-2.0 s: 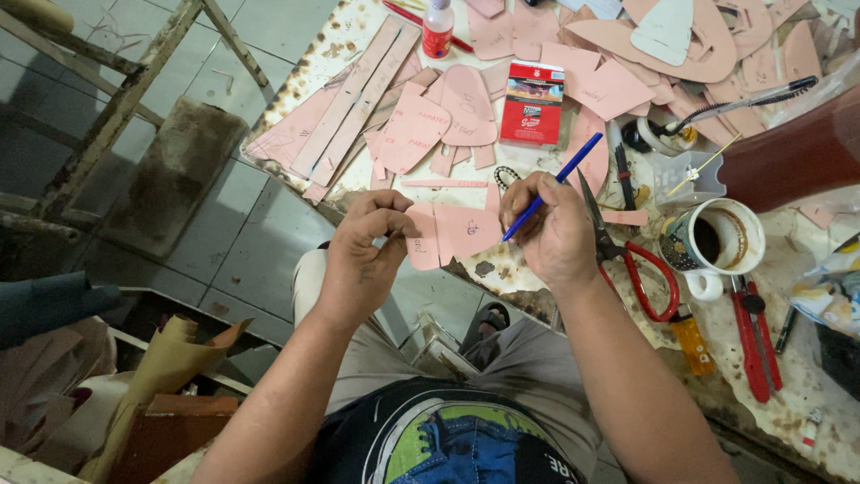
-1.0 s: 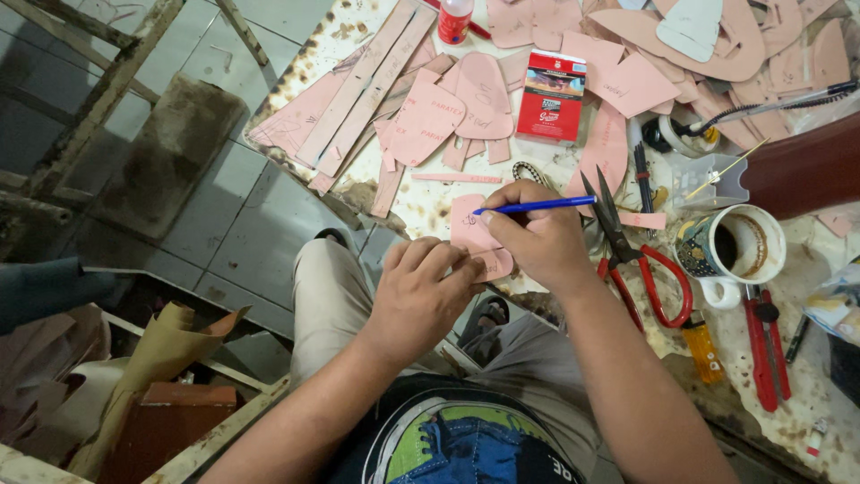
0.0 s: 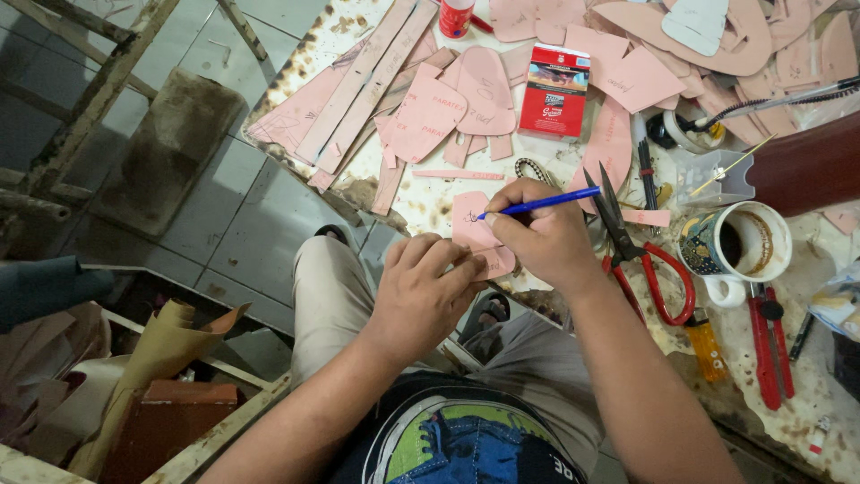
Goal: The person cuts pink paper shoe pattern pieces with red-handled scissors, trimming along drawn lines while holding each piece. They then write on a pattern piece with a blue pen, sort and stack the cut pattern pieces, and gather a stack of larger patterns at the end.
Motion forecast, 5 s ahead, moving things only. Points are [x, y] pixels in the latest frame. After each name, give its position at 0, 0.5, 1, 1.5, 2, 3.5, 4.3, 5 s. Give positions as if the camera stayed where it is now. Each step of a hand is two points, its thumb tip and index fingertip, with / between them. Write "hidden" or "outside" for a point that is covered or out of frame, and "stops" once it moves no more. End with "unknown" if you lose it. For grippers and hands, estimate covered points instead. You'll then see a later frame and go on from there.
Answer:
blue pen: [539, 204] [530, 210] [536, 209] [534, 209] [530, 211] [543, 204] [606, 128] [568, 161]
pink pattern piece marked 36: [476, 229] [474, 227] [474, 228] [473, 228] [473, 228] [476, 228] [431, 175] [450, 167]
left hand: [480, 285]/[483, 261] [479, 285]/[484, 262] [479, 285]/[483, 263] [479, 283]/[483, 261] [479, 285]/[483, 263] [481, 281]/[484, 261] [399, 189]/[393, 180] [422, 173]/[417, 167]
right hand: [492, 220]/[496, 214] [485, 222]/[487, 216] [489, 226]/[494, 218] [488, 224]/[490, 218] [486, 221]/[488, 215] [494, 219]/[499, 215] [564, 159]/[622, 108] [472, 183]/[469, 184]

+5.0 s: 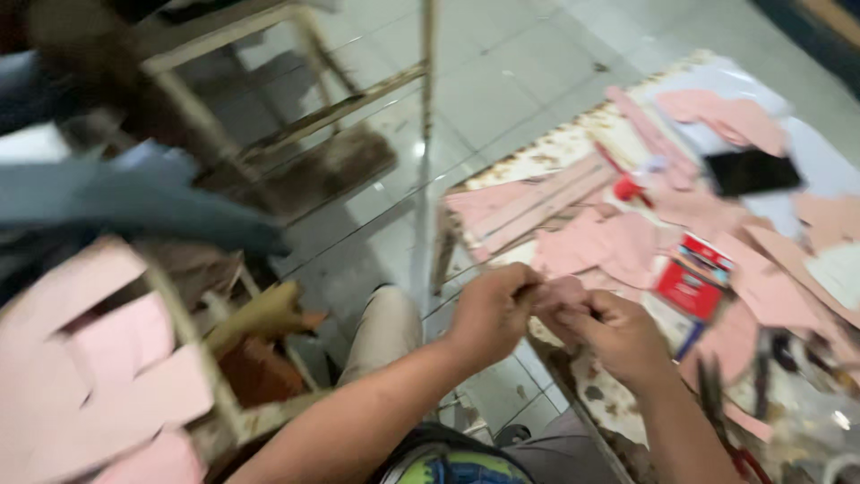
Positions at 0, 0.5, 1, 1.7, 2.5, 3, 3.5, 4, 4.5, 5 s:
pink pattern piece marked 36: [560, 296] [565, 284] [768, 283] [668, 279] [661, 276] [623, 279] [624, 290] [608, 292] [604, 293] [595, 288]
pink pattern piece stamped Paratex: [575, 245] [575, 245] [575, 245] [570, 213] [601, 263] [598, 266] [619, 278] hidden hidden hidden
left hand: [541, 290]/[539, 283] [542, 292]/[535, 279] [540, 284]/[542, 259] [533, 232]/[540, 228] [560, 284]/[567, 273] [564, 289]/[570, 282] [592, 311]/[605, 300] [593, 310]/[605, 303] [586, 310]/[599, 301] [581, 306]/[590, 299]
right hand: [569, 317]/[564, 317] [576, 300]/[576, 285] [768, 301]/[762, 299] [681, 312]/[693, 305] [665, 316]/[667, 310] [630, 320]/[638, 307] [627, 322]/[626, 311] [618, 326]/[615, 321] [617, 325]/[614, 323] [606, 334]/[607, 317]

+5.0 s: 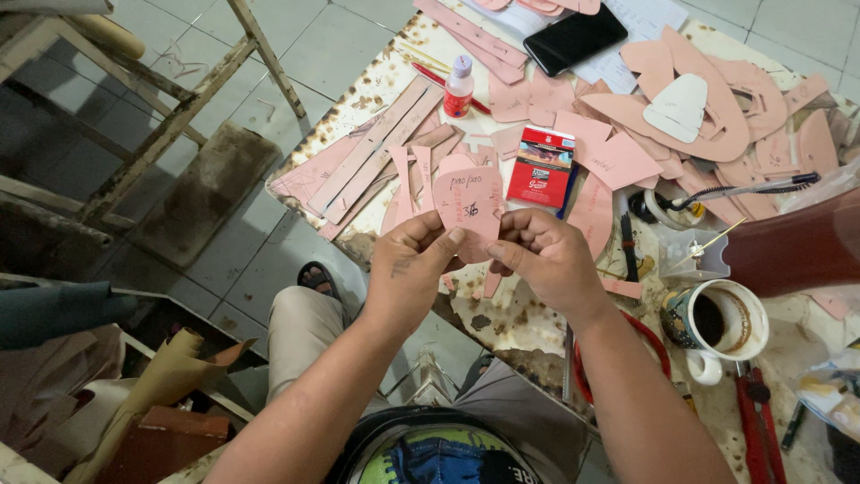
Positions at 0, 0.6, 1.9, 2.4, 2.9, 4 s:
pink pattern piece marked 36: [469, 208] [473, 212] [468, 222] [478, 218] [477, 224] hidden
left hand: [457, 232]/[468, 220] [462, 237]/[469, 225] [413, 214]/[441, 224] [434, 229]/[447, 221] [431, 240]/[444, 223] [429, 240]/[441, 235]
right hand: [496, 247]/[494, 231] [494, 247]/[491, 231] [510, 237]/[513, 230] [535, 220]/[533, 195] [532, 222]/[526, 206] [530, 223]/[528, 212]

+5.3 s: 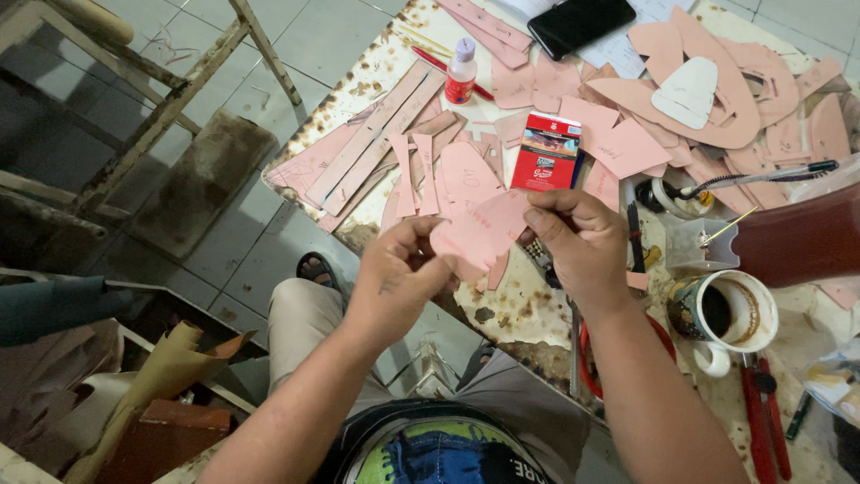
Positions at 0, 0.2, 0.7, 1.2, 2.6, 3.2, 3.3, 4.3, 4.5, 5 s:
pink pattern piece marked 36: hidden hidden hidden [465, 241] [477, 278] [372, 167] [374, 183] [391, 178] stops
pink pattern piece stamped Paratex: [480, 234] [480, 234] [470, 227] [438, 228] [480, 295] [610, 164] [617, 147] [508, 136] [510, 170] [610, 136]
left hand: [453, 257]/[457, 238] [458, 261]/[459, 253] [465, 257]/[467, 246] [448, 239]/[464, 229] [463, 283]/[479, 278] [365, 167]/[363, 185] [361, 173]/[363, 174] [375, 188]/[359, 149] stops
right hand: [533, 215]/[533, 200] [539, 213]/[532, 201] [501, 261]/[501, 246] [466, 302]/[509, 209] [519, 308]/[524, 287] [633, 199]/[643, 180] [642, 179]/[651, 162] [492, 208]/[518, 162] [535, 181]/[546, 162] [601, 166]/[648, 135]

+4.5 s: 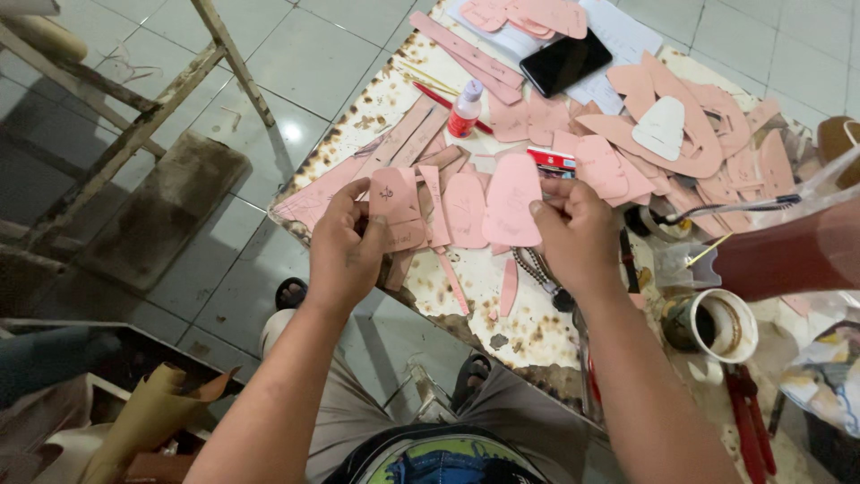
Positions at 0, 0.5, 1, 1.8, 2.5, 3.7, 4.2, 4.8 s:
pink pattern piece marked 36: [395, 208] [388, 207] [384, 196] [434, 241] [406, 207] [459, 234] [482, 291] [477, 311]
pink pattern piece stamped Paratex: [512, 199] [595, 166] [605, 167] [460, 220] [484, 207] stops
rounded pink pattern piece: [558, 16] [558, 16] [558, 16] [558, 16] [556, 19] [493, 234] hidden hidden
left hand: [380, 217]/[370, 183] [374, 217]/[363, 184] [366, 203]/[368, 183] [423, 225]/[423, 194] [394, 208]/[393, 193] [440, 218]/[442, 223] [450, 288]/[453, 241] [446, 299]/[454, 265]
right hand: [530, 208]/[538, 189] [584, 192]/[624, 164] [609, 175]/[628, 162] [459, 216]/[454, 196] [547, 27]/[590, 11] [501, 221]/[491, 210] [508, 297]/[497, 279] [503, 313]/[495, 299]

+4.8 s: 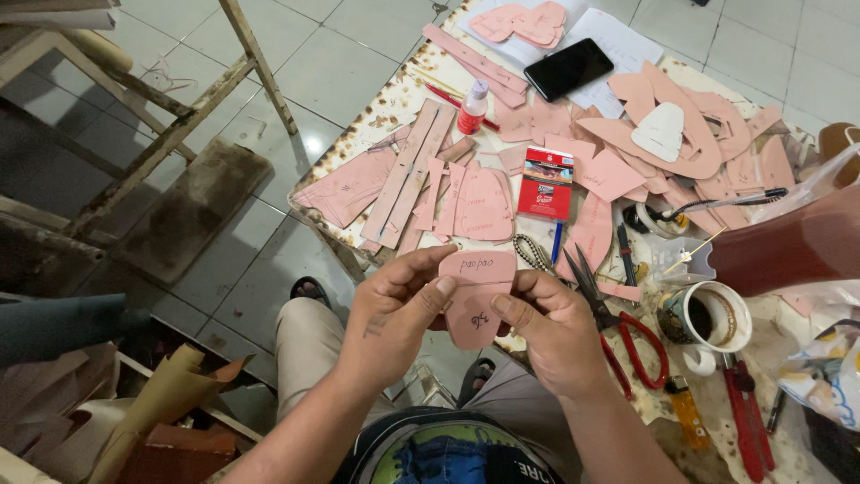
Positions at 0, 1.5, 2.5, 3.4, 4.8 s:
pink pattern piece marked 36: [476, 296] [476, 293] [444, 255] [402, 219] [398, 196]
notched pink pattern piece: [540, 23] [540, 23] [540, 23] [540, 23] [545, 112]
left hand: [445, 281]/[455, 252] [448, 292]/[463, 273] [416, 255]/[428, 243] [384, 183]/[411, 160] [358, 152]/[421, 155]
right hand: [501, 300]/[494, 288] [497, 310]/[485, 300] [499, 298]/[481, 295] [584, 175]/[576, 166] [550, 133]/[556, 136]

